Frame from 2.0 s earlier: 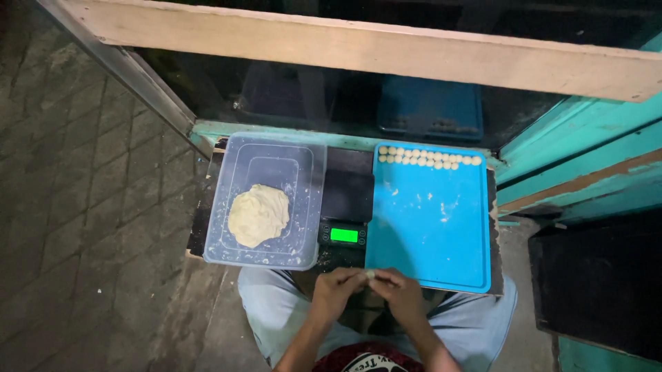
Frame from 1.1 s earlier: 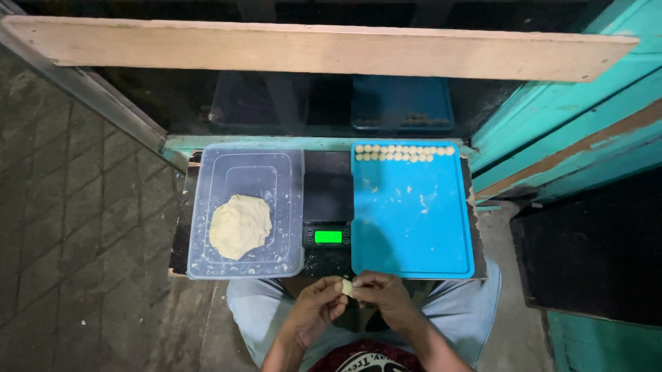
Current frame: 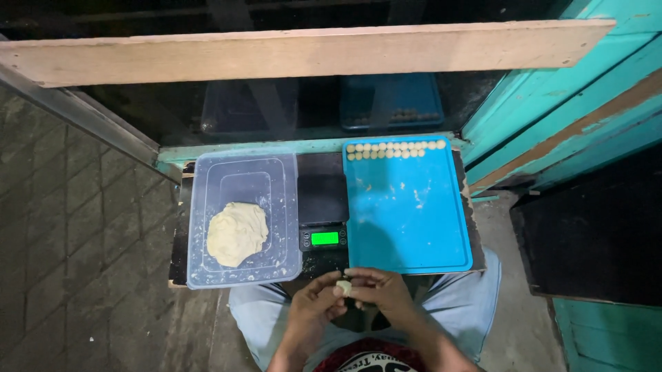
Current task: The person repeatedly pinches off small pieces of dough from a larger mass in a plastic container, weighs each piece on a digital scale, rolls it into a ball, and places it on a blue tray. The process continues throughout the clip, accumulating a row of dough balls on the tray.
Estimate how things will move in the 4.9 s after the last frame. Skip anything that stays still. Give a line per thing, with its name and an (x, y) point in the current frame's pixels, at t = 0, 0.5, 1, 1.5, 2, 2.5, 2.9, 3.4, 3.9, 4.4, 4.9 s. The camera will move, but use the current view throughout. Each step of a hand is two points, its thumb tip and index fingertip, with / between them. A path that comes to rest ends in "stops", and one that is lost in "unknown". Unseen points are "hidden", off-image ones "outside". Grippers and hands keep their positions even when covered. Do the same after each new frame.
small pale dough ball: (343, 287) (340, 292) hidden hidden hidden hidden (343, 281) (358, 295) (435, 205) (428, 153) (428, 153)
left hand: (340, 290)/(340, 278) (318, 280)/(347, 275) (322, 273)/(349, 256) (296, 274)/(334, 243) (353, 284)/(354, 262) (341, 277)/(351, 269) (325, 260)/(349, 250) (365, 298)/(343, 257) (301, 277)/(287, 258) (305, 277)/(295, 260) (295, 275)/(290, 266)
right hand: (348, 290)/(346, 275) (340, 297)/(338, 291) (330, 291)/(319, 257) (306, 346)/(292, 294) (311, 312)/(294, 269) (315, 307)/(300, 266) (370, 241)/(359, 213) (358, 278)/(347, 281) (455, 186)/(433, 191) (466, 154)/(444, 157) (429, 182)/(433, 181)

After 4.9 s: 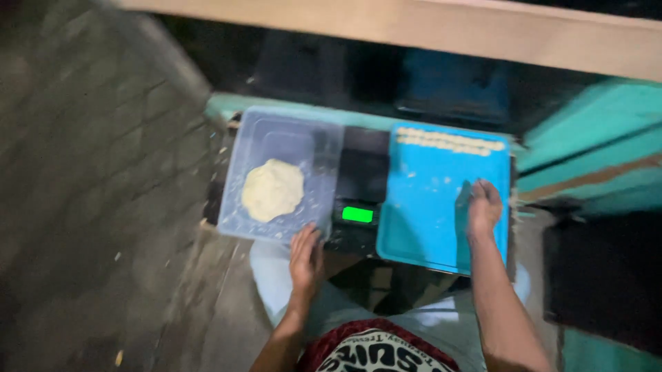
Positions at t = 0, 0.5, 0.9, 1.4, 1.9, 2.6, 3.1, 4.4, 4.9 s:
small pale dough ball: hidden hidden hidden hidden (262, 226) (344, 198) (364, 181) stops
left hand: (322, 244)/(319, 234) (279, 226)/(249, 218) (272, 220)/(251, 212) (265, 221)/(256, 215) (268, 230)/(264, 225) (347, 205)/(340, 193) (354, 181)/(350, 171) (306, 242)/(308, 241) (306, 241)/(309, 241)
right hand: (475, 183)/(478, 182) (415, 228)/(432, 209) (408, 230)/(426, 211) stops

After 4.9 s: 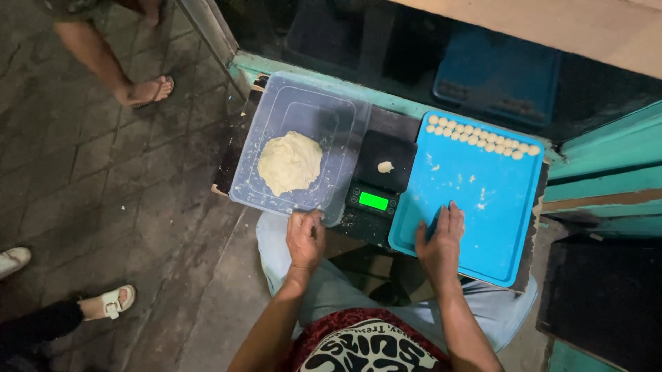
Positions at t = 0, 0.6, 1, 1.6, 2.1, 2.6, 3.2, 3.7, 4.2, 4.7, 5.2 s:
small pale dough ball: (385, 166) (385, 166) (387, 171) (381, 274) (386, 262) (384, 266) (386, 260) (377, 255) (382, 262) hidden hidden
left hand: (318, 221)/(321, 221) (379, 218)/(374, 216) (386, 175)/(384, 166) (381, 278)/(381, 273) (379, 268)/(384, 259) (382, 256)/(380, 257) (379, 260)/(377, 274) (373, 259)/(378, 252) (377, 257)/(381, 267) (380, 264)/(388, 252) (384, 273)/(383, 237)
right hand: (422, 224)/(444, 207) (395, 262)/(390, 250) (373, 277)/(366, 268) (387, 275)/(385, 268) (388, 271)/(386, 256) (385, 272)/(388, 262) (388, 264)/(390, 260) (381, 265)/(382, 260) (378, 270)/(376, 261) (378, 265)/(386, 234) (371, 271)/(371, 222)

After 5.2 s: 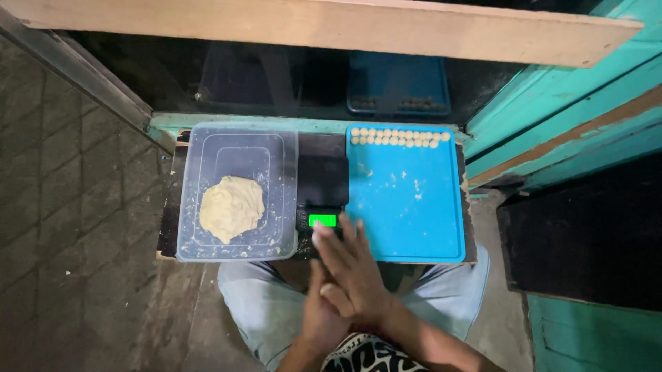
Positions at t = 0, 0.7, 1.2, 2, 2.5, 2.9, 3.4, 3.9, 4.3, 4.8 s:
small pale dough ball: hidden hidden (334, 257) (442, 150) stops
left hand: (345, 290)/(335, 256) (338, 253)/(353, 250) (310, 240)/(335, 231) (274, 275)/(284, 265) (275, 275)/(282, 267) (272, 276)/(278, 267) (241, 247)/(224, 244) (237, 236)/(217, 239) (230, 237)/(220, 236) (215, 240)/(211, 235)
right hand: (321, 293)/(310, 246) (349, 248)/(342, 214) (334, 265)/(333, 247) (440, 151)/(450, 133) (440, 151)/(449, 133) (438, 148)/(447, 132) (406, 210)/(414, 199) (393, 223)/(400, 211) stops

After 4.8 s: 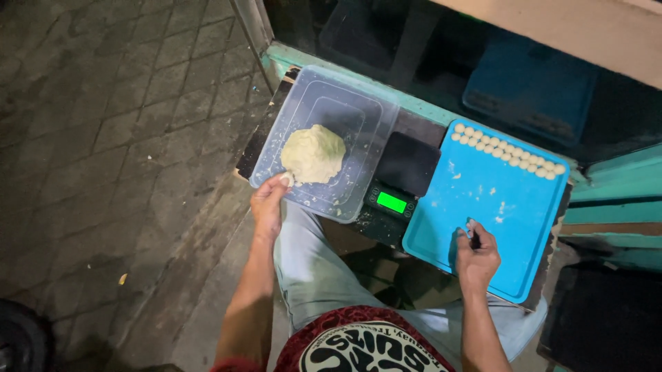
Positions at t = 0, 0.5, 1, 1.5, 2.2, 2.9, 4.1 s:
small pale dough ball: (288, 180) (394, 170) (404, 169) (404, 169) (404, 169) (405, 167) (388, 269)
left hand: (290, 179)/(287, 173) (398, 177)/(387, 163) (399, 176)/(391, 164) (379, 281)/(371, 282) (378, 268)/(378, 266) (406, 171)/(399, 157) (394, 259)/(393, 268)
right hand: (463, 233)/(473, 224) (466, 232)/(475, 223) (464, 234)/(474, 224) (382, 277)/(379, 280) (383, 282)/(393, 284) (391, 283)/(390, 281) (394, 269)/(397, 259)

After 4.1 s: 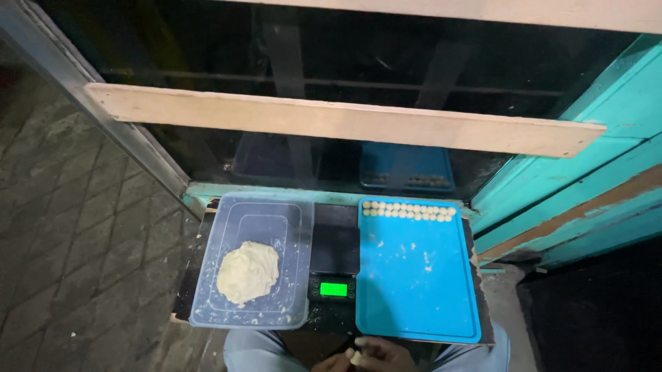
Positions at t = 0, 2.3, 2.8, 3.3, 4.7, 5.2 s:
small pale dough ball: (355, 358) hidden hidden hidden (449, 240) (451, 216)
right hand: (354, 355)/(355, 343) (355, 315)/(352, 286) (317, 310)/(337, 274) (348, 339)/(341, 298) (452, 244)/(449, 235) (450, 219)/(458, 201)

